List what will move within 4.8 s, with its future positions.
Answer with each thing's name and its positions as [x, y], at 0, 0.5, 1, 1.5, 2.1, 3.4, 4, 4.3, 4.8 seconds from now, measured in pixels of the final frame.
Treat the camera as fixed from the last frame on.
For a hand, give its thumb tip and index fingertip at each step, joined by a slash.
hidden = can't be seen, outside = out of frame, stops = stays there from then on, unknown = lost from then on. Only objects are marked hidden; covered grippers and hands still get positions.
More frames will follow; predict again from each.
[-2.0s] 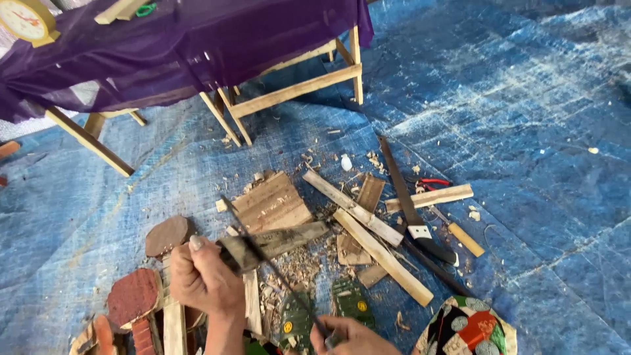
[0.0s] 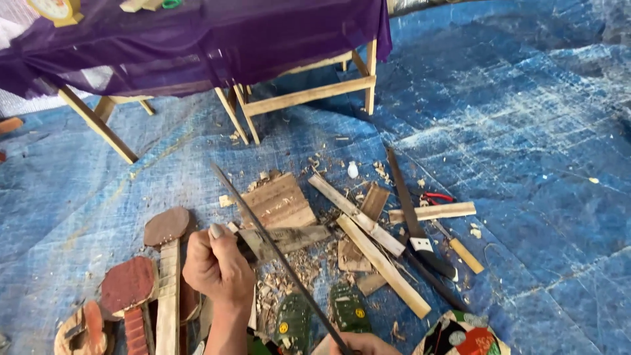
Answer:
long hooked machete: hidden [287, 262] [283, 273] [288, 266] [283, 266] [277, 273] [277, 268] [274, 270] [274, 276]
left hand: [215, 227]/[226, 255] [206, 228]/[217, 257] [204, 229]/[217, 254] [204, 231]/[215, 259] [209, 226]/[220, 251] [197, 224]/[214, 245] [200, 224]/[213, 248] [203, 223]/[213, 246] [196, 225]/[209, 248]

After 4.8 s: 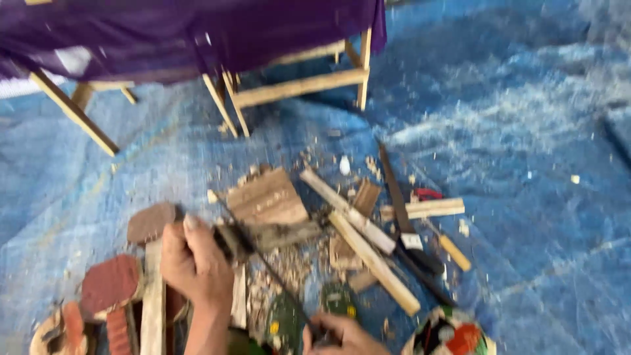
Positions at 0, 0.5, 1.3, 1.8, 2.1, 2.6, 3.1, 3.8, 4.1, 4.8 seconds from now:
long hooked machete: [270, 269] [273, 266] [278, 250] [279, 246] [273, 265] [268, 264] [267, 267] [275, 249] [268, 256] [268, 248]
weathered gray wooden plank: [264, 237] [267, 236] [256, 230] [255, 228] [262, 239] [259, 239] [257, 239] [255, 234] [256, 231] [243, 231]
right hand: [316, 341]/[307, 332] [314, 344]/[309, 337] [324, 339]/[321, 343] [325, 342]/[321, 343] [314, 344]/[308, 341] [314, 349]/[308, 344] [309, 350]/[306, 345] [320, 328]/[316, 336] [306, 335]/[303, 329] [315, 330]/[313, 331]

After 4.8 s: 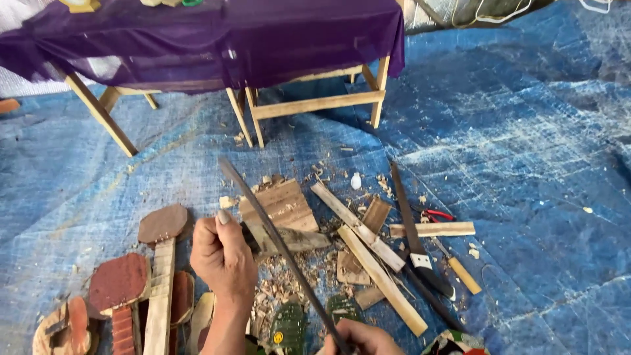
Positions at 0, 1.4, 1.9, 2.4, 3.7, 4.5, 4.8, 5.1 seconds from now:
long hooked machete: [290, 259] [291, 272] [298, 267] hidden [294, 259] stops
weathered gray wooden plank: [276, 240] [288, 250] [293, 246] [290, 236] [292, 236] [290, 232] stops
left hand: [223, 214]/[231, 243] [230, 219]/[240, 246] [242, 211]/[248, 239] [234, 211]/[242, 236] [242, 208]/[248, 236] stops
right hand: [332, 347]/[330, 348] [324, 344]/[319, 344] [330, 332]/[325, 330] unknown

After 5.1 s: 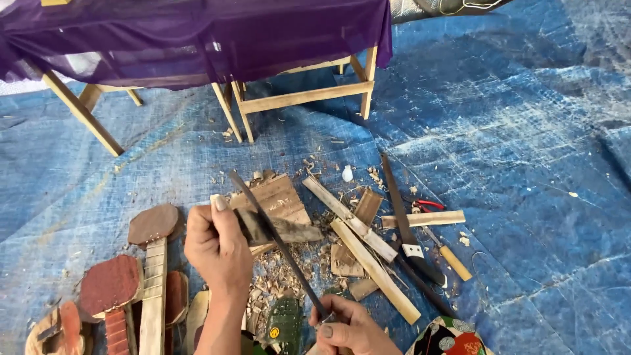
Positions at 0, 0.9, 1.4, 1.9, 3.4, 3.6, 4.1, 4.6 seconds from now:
long hooked machete: [285, 250] [286, 243] [293, 244] [289, 251] [292, 250] [290, 249] [298, 247] [285, 254]
right hand: [323, 330]/[315, 323] [329, 338]/[326, 331] [332, 328]/[327, 323] [324, 342]/[326, 334] [325, 326]/[323, 319] [329, 333]/[321, 328] [329, 330]/[323, 327] [328, 341]/[321, 336]

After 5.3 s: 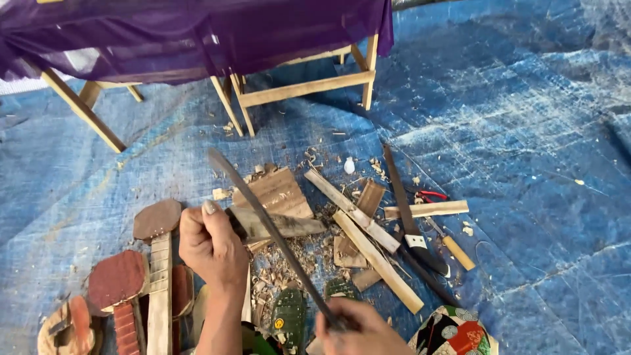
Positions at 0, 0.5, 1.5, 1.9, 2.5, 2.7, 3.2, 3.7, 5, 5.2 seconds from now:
weathered gray wooden plank: [269, 225] [262, 227] [270, 230] [272, 230] [265, 228] [265, 228] [260, 228] [262, 232] [259, 232] [255, 231]
left hand: [210, 207]/[221, 233] [201, 207]/[213, 231] [209, 210]/[220, 235] [213, 207]/[222, 232] [204, 206]/[216, 231] [202, 209]/[214, 233] [207, 208]/[219, 230] [209, 208]/[218, 233] [197, 208]/[208, 232] [199, 207]/[212, 231]
right hand: [323, 331]/[317, 325] [319, 342]/[313, 328] [335, 345]/[325, 336] [322, 329]/[315, 325] [319, 334]/[316, 328] [320, 330]/[309, 326] [324, 331]/[314, 324] [324, 343]/[316, 333] [314, 323]/[304, 320] [319, 326]/[310, 321]

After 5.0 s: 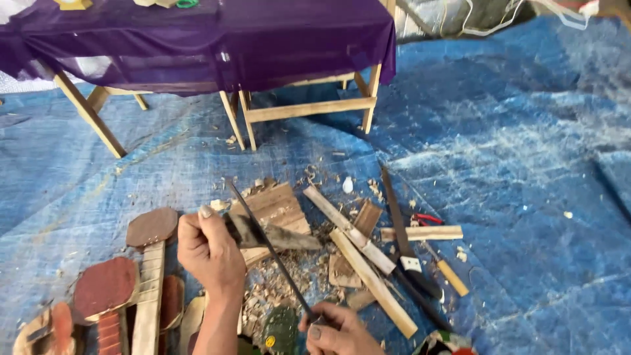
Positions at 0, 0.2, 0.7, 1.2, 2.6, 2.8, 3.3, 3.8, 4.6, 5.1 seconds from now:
long hooked machete: [276, 255] [276, 252] [282, 255] [277, 252] [275, 256] [253, 252] [279, 252] [275, 262] [299, 309] [306, 264]
weathered gray wooden plank: [267, 235] [264, 234] [267, 234] [269, 234] [325, 257] [325, 257] [325, 257] [325, 257] [312, 290] [306, 306]
left hand: [203, 212]/[213, 235] [206, 211]/[217, 234] [208, 211]/[218, 235] [211, 211]/[220, 235] [260, 239]/[269, 253] [298, 228]/[300, 249] [301, 265]/[296, 292] [306, 264]/[310, 306] unknown
right hand: [312, 331]/[302, 328] [317, 333]/[307, 328] [317, 326]/[307, 325] [313, 326]/[304, 326] [311, 330]/[302, 326] [296, 329]/[289, 331] [318, 329]/[316, 341] [318, 341]/[315, 349] outside [318, 291]/[310, 295]

